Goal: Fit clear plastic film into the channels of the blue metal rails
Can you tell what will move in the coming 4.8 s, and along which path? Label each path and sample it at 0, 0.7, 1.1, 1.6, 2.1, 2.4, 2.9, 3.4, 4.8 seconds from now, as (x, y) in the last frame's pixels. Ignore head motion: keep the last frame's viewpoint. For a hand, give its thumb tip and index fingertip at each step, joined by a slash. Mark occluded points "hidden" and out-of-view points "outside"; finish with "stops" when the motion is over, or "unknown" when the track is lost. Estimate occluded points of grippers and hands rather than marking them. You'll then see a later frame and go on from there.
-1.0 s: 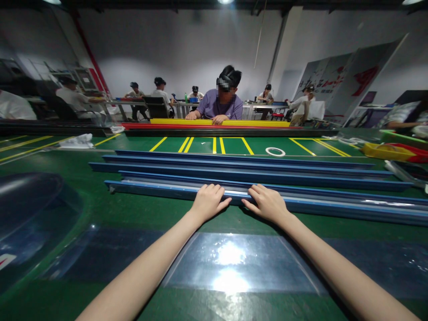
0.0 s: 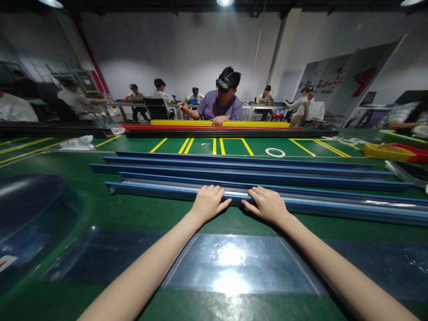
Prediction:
blue metal rail lined with clear film: (264, 199) (262, 198) (260, 196) (262, 197) (262, 201) (262, 204) (261, 202) (255, 203) (254, 205)
left hand: (230, 200)/(221, 198) (230, 200)/(222, 198) (227, 196)/(223, 197) (222, 192)/(218, 196) (229, 201)/(223, 199) (221, 209)/(217, 199) (198, 207)/(192, 198) (197, 205)/(188, 202) (194, 205)/(186, 199)
right hand: (243, 201)/(251, 200) (245, 200)/(250, 200) (239, 202)/(238, 190) (233, 201)/(231, 182) (241, 204)/(236, 186) (256, 209)/(249, 189) (255, 211)/(251, 189) (238, 208)/(242, 208) (237, 208)/(240, 210)

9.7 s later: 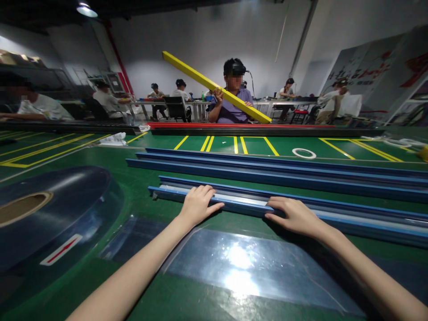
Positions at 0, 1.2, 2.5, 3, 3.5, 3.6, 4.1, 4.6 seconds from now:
blue metal rail lined with clear film: (289, 210) (286, 213) (283, 220) (285, 219) (286, 218) (286, 218) stops
left hand: (223, 204)/(216, 194) (212, 193)/(208, 198) (191, 198)/(189, 204) (189, 197)/(190, 203) (188, 197)/(190, 202) (188, 196)/(190, 202) (189, 197)/(189, 202) (184, 195)/(182, 202)
right hand: (267, 214)/(266, 213) (233, 210)/(232, 188) (238, 216)/(235, 193) stops

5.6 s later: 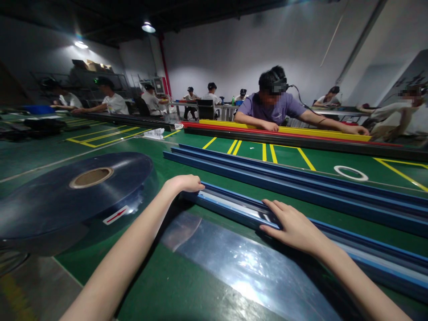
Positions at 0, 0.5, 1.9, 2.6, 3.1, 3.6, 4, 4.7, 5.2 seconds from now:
blue metal rail lined with clear film: (326, 243) (326, 244) (333, 249) (367, 262) (376, 262) (368, 244) (341, 230) (316, 217) (301, 206)
left hand: (204, 187)/(197, 193) (219, 183)/(214, 190) (242, 200)/(245, 196) (289, 223)/(287, 209) (325, 233)/(309, 223) (272, 204)/(269, 198) (246, 189)/(246, 185) (253, 187)/(250, 183) (255, 183)/(255, 176)
right hand: (263, 225)/(262, 201) (263, 225)/(261, 200) (262, 226)/(261, 201) (318, 225)/(312, 223) (353, 237)/(344, 231) (361, 237)/(354, 223) (387, 236)/(377, 228) (340, 215)/(340, 217) (325, 204)/(324, 193)

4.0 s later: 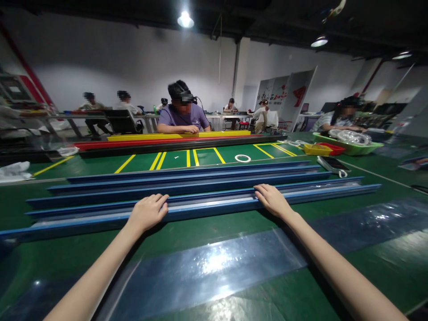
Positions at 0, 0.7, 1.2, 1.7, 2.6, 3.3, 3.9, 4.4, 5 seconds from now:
blue metal rail lined with clear film: (237, 202) (224, 198) (215, 191) (210, 186) (204, 181) stops
blue metal rail without film: (218, 179) (218, 179) (218, 179) (218, 179) (218, 179) (207, 173) (210, 172) (211, 168) (212, 172)
left hand: (167, 203)/(169, 197) (173, 198)/(173, 194) (176, 193)/(176, 185) (175, 189)/(175, 184) (175, 178)/(176, 177) (204, 170)/(200, 166) (203, 168)/(200, 166) (202, 167)/(199, 160) (202, 173)/(198, 161)
right hand: (256, 193)/(254, 190) (236, 191)/(238, 192) (228, 188)/(227, 180) (225, 185)/(224, 179) (224, 176)/(223, 172) (222, 167)/(223, 165) (219, 169)/(225, 166) (219, 168)/(226, 160) (225, 174)/(232, 160)

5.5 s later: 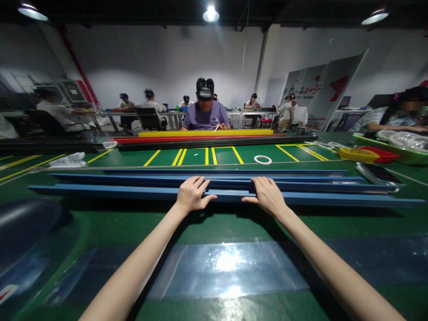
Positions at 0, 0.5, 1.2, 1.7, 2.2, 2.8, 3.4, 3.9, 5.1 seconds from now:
blue metal rail without film: (229, 194) (221, 204) (201, 204) (187, 206) (183, 205) (176, 207) (159, 207) (150, 208) (157, 209)
left hand: (216, 196)/(211, 182) (203, 204)/(200, 192) (186, 207)/(185, 194) (167, 206)/(167, 195) (202, 198)/(204, 195) (207, 199)/(208, 199) (179, 199)/(182, 198) (207, 197)/(207, 197) (218, 203)/(219, 197)
right hand: (242, 199)/(250, 181) (227, 209)/(237, 192) (211, 210)/(223, 196) (246, 194)/(250, 197) (243, 192)/(247, 198) (227, 195)/(229, 196) (252, 195)/(255, 203) (246, 193)/(247, 199) (249, 195)/(249, 201)

